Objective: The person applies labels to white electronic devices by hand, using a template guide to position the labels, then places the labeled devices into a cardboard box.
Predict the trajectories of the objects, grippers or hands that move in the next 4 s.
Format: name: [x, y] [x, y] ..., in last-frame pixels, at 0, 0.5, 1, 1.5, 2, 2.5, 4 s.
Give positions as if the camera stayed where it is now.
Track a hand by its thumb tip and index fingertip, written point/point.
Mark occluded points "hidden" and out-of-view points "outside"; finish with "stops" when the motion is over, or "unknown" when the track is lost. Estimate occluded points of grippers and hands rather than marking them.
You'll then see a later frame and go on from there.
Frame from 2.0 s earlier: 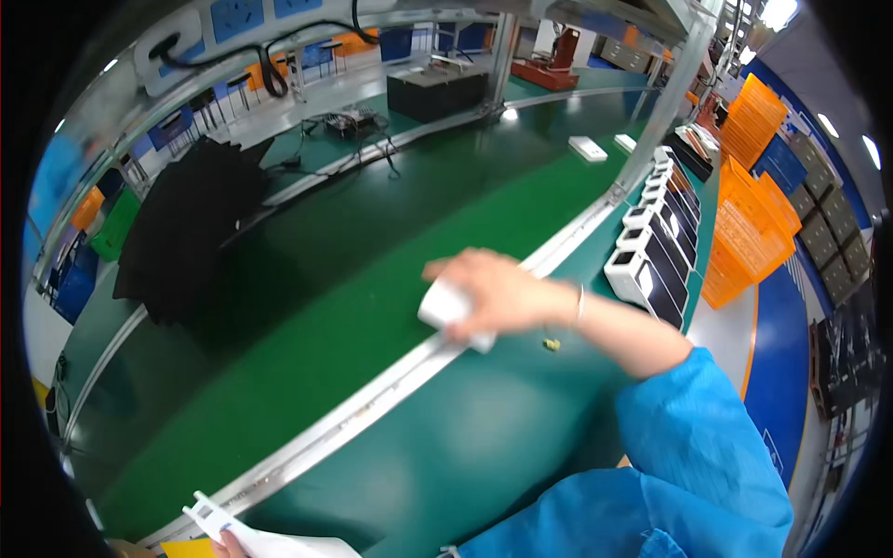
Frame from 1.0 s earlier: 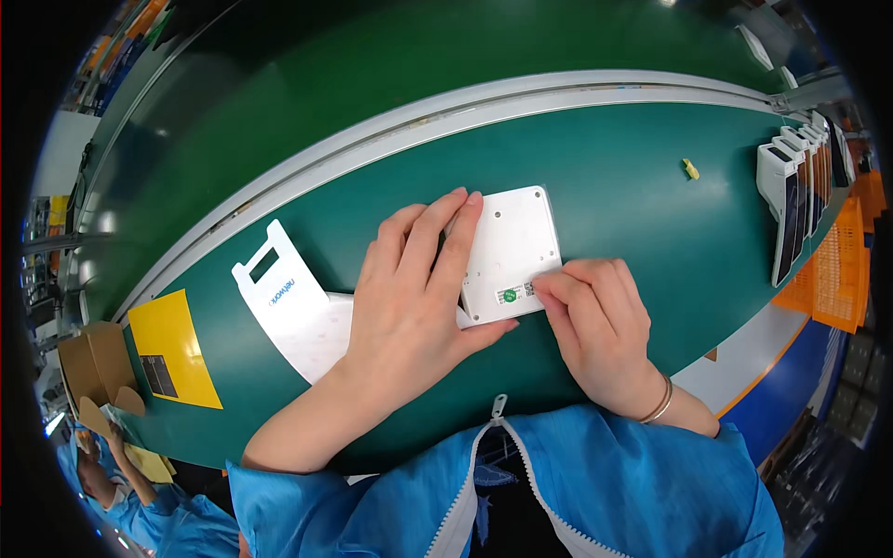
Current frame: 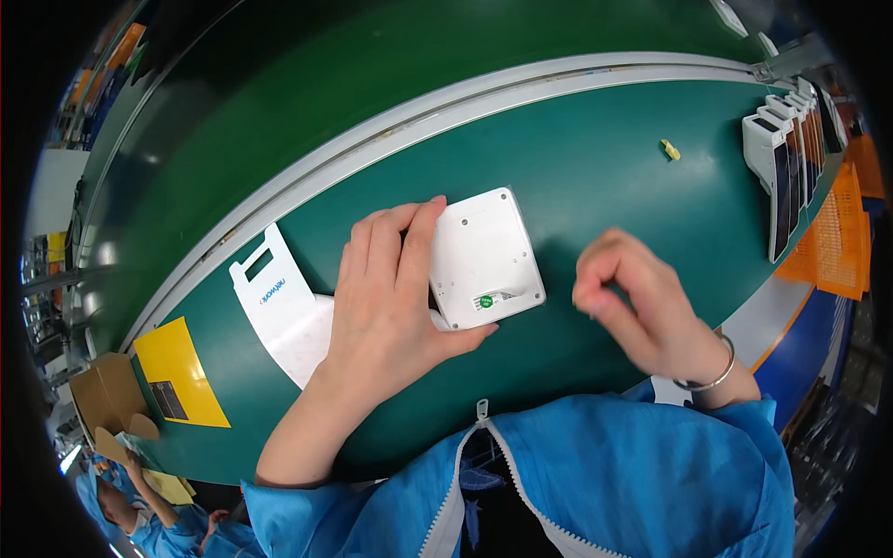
white square device: [484, 259] [475, 260] [454, 280] [454, 285] [482, 270] [488, 264] [488, 264]
small QR sticker with green dot: [494, 300] [564, 304] [520, 284] [508, 293] hidden hidden hidden
white network logo label: [271, 285] [271, 285] [271, 285] [271, 285] [271, 285] [271, 285] [378, 245]
white backing paper: [304, 342] [304, 342] [304, 342] [304, 342] [304, 342] [304, 342] [164, 294]
left hand: [468, 323]/[442, 204] [456, 323]/[436, 206] [448, 343]/[424, 214] [444, 348]/[424, 220] [487, 342]/[452, 203] [235, 329]/[236, 323] [194, 323]/[145, 291]
right hand: [573, 307]/[578, 289] [588, 312]/[608, 294] [544, 276]/[549, 255] [511, 250]/[531, 205] [535, 260]/[558, 210] [342, 271]/[364, 248] [489, 253]/[504, 244]

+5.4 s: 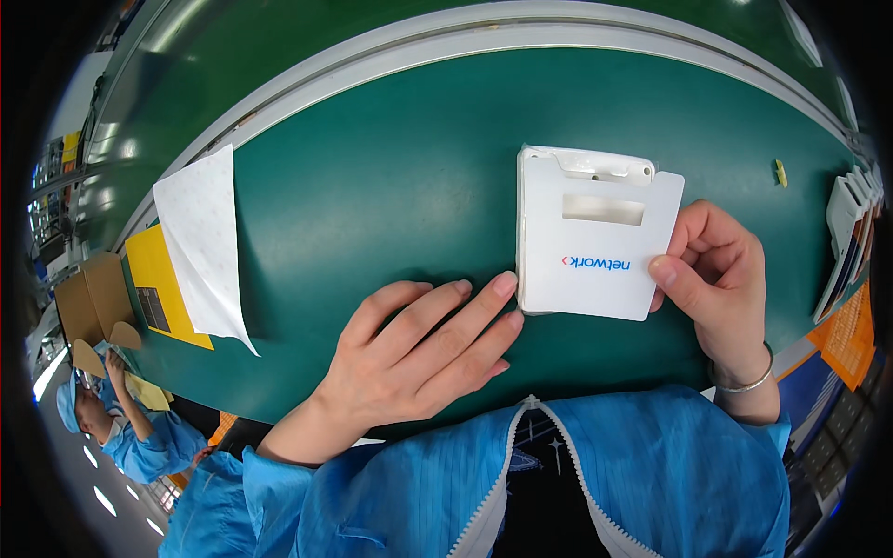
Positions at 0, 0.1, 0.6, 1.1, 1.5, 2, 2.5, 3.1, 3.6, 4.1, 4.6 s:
white square device: [583, 216] [583, 216] [583, 216] [583, 216] [583, 216] [583, 216] [583, 216] [583, 216] [583, 216] [563, 176] [553, 134]
white network logo label: [597, 241] [598, 241] [602, 241] [607, 248] [606, 249] [600, 256] [592, 272] [571, 246] [578, 222] [556, 184] [551, 144]
left hand: [500, 356]/[502, 315] [500, 357]/[503, 318] [501, 356]/[513, 314] [505, 356]/[525, 313] [498, 351]/[533, 305] [531, 351]/[536, 294] [537, 335]/[529, 262] [515, 323]/[512, 252] [508, 295]/[513, 235] [491, 232]/[647, 211] [524, 97]/[632, 125]

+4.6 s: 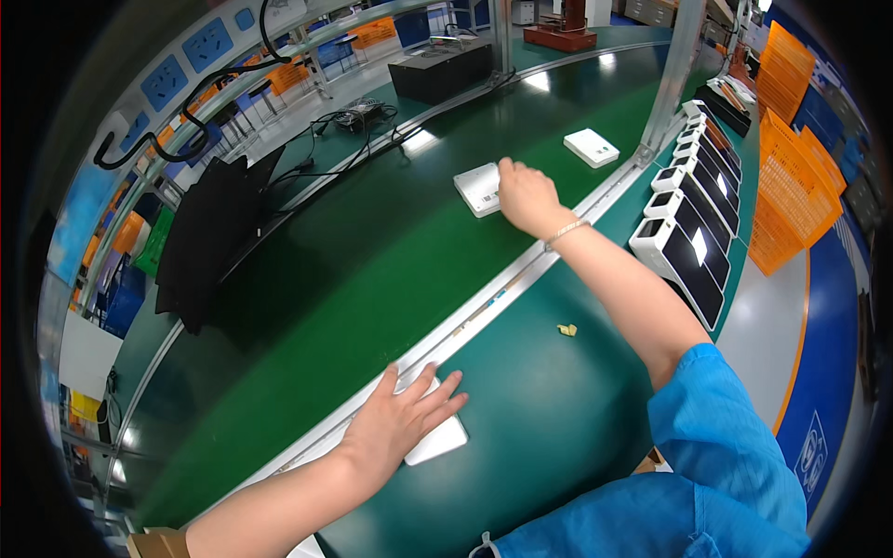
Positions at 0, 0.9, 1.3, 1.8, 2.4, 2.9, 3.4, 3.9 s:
white square device: [430, 425] [202, 443] stops
white square device: [483, 190] [444, 443] [451, 447] [450, 446] [450, 441] [449, 496] [440, 462] [439, 463]
small QR sticker with green dot: [490, 197] [462, 458] [466, 464] [466, 463] [498, 473] [475, 506] hidden hidden
white network logo label: [433, 430] [200, 443] stops
white backing paper: [307, 550] [307, 550] [307, 550] [307, 550] [307, 550] [307, 550] [307, 550] [283, 542]
left hand: [400, 425]/[458, 398] [442, 496]/[378, 415] [483, 474]/[406, 417] [480, 473]/[405, 418] [470, 475]/[413, 410] [455, 546]/[424, 450] [474, 488]/[401, 434] outside
right hand: [502, 188]/[509, 179] [480, 454]/[478, 409] [498, 444]/[491, 443] [498, 452]/[495, 448] [517, 444]/[520, 437] [481, 492]/[479, 475] [503, 474]/[512, 437] [479, 501]/[458, 476]

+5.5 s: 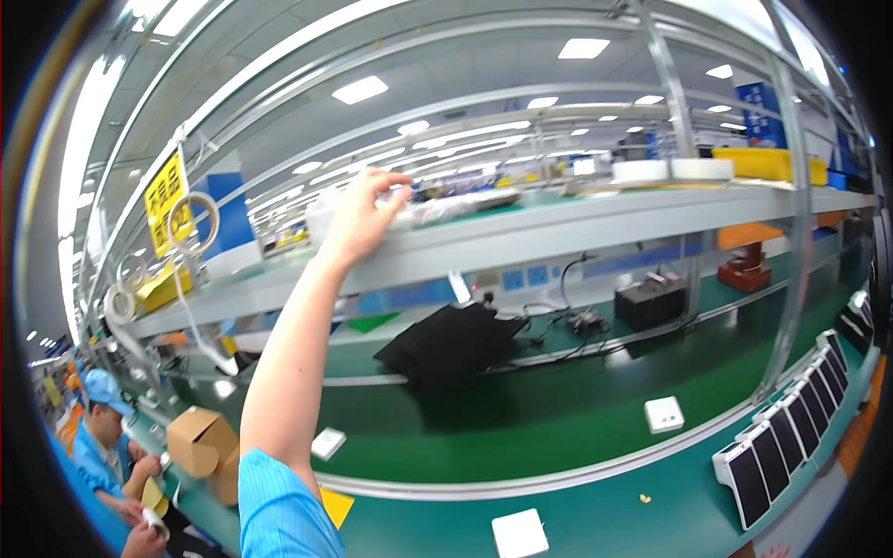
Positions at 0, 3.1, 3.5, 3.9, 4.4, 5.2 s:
sheet of network logo labels: hidden [399, 531] outside outside outside outside
white network logo label: hidden [415, 526] [426, 550] [431, 550] [433, 547] [423, 551]
left hand: [407, 194]/[405, 182] [361, 534]/[342, 497] outside/[406, 527] [422, 554]/[413, 523] [416, 553]/[412, 536] outside/[409, 527]

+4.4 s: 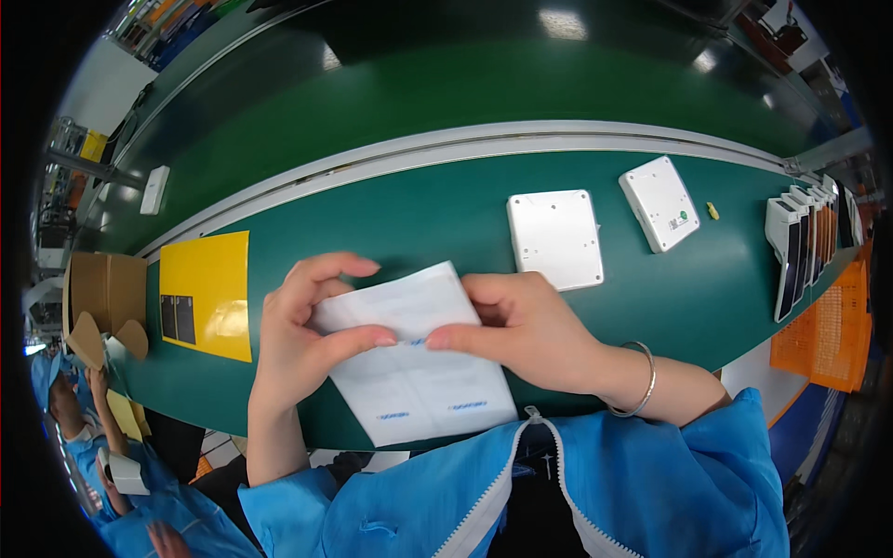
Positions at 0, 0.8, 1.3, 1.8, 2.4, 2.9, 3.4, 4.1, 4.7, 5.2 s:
sheet of network logo labels: [414, 357] [416, 382] [383, 364] [384, 367] [375, 382] [329, 294] stops
white network logo label: [426, 315] [418, 350] [373, 315] [370, 321] [418, 334] [607, 285] [563, 258] stops
left hand: [393, 335]/[370, 289] [382, 381]/[360, 282] [363, 341]/[345, 302] [359, 354]/[341, 311] [360, 307]/[370, 303] [318, 195]/[313, 193] [505, 349]/[502, 319] [507, 349]/[503, 309] stops
right hand: [435, 360]/[426, 326] [385, 363]/[382, 373] [623, 299]/[628, 161] [660, 267]/[606, 156] [448, 344]/[459, 324] [633, 315]/[641, 288] [598, 246]/[607, 241] stops

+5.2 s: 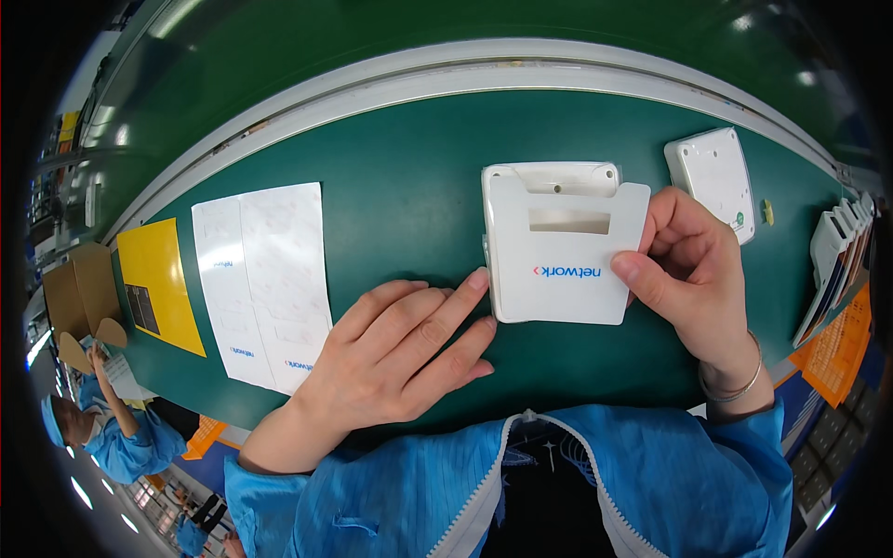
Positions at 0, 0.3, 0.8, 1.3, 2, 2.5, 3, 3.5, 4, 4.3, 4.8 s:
white square device: [551, 233] [551, 233] [551, 233] [551, 233] [551, 233] [551, 233] [569, 248] outside [197, 43] stops
white square device: [712, 180] [712, 180] [712, 180] [712, 180] [712, 180] [712, 180] [712, 180] [712, 180] [621, 235] [607, 232] [611, 234]
white network logo label: [568, 251] [567, 253] [558, 248] [555, 242] [557, 243] [555, 241] [594, 261] outside [193, 43] stops
left hand: [482, 361]/[477, 322] [482, 361]/[478, 323] [479, 357]/[497, 322] [486, 364]/[501, 319] [481, 363]/[497, 321] [503, 334]/[483, 308] [465, 320]/[512, 274] [390, 64]/outside [474, 270]/[491, 68] [562, 319]/[605, 152] [565, 307]/[600, 156]
right hand: [616, 260]/[631, 249] [616, 262]/[629, 250] [611, 266]/[634, 253] [609, 265]/[633, 254] [606, 265]/[634, 254] [588, 256]/[638, 210] [597, 181]/[620, 183] [763, 223]/[788, 173] [631, 294]/[684, 154] [656, 282]/[666, 271] [634, 303]/[646, 298]

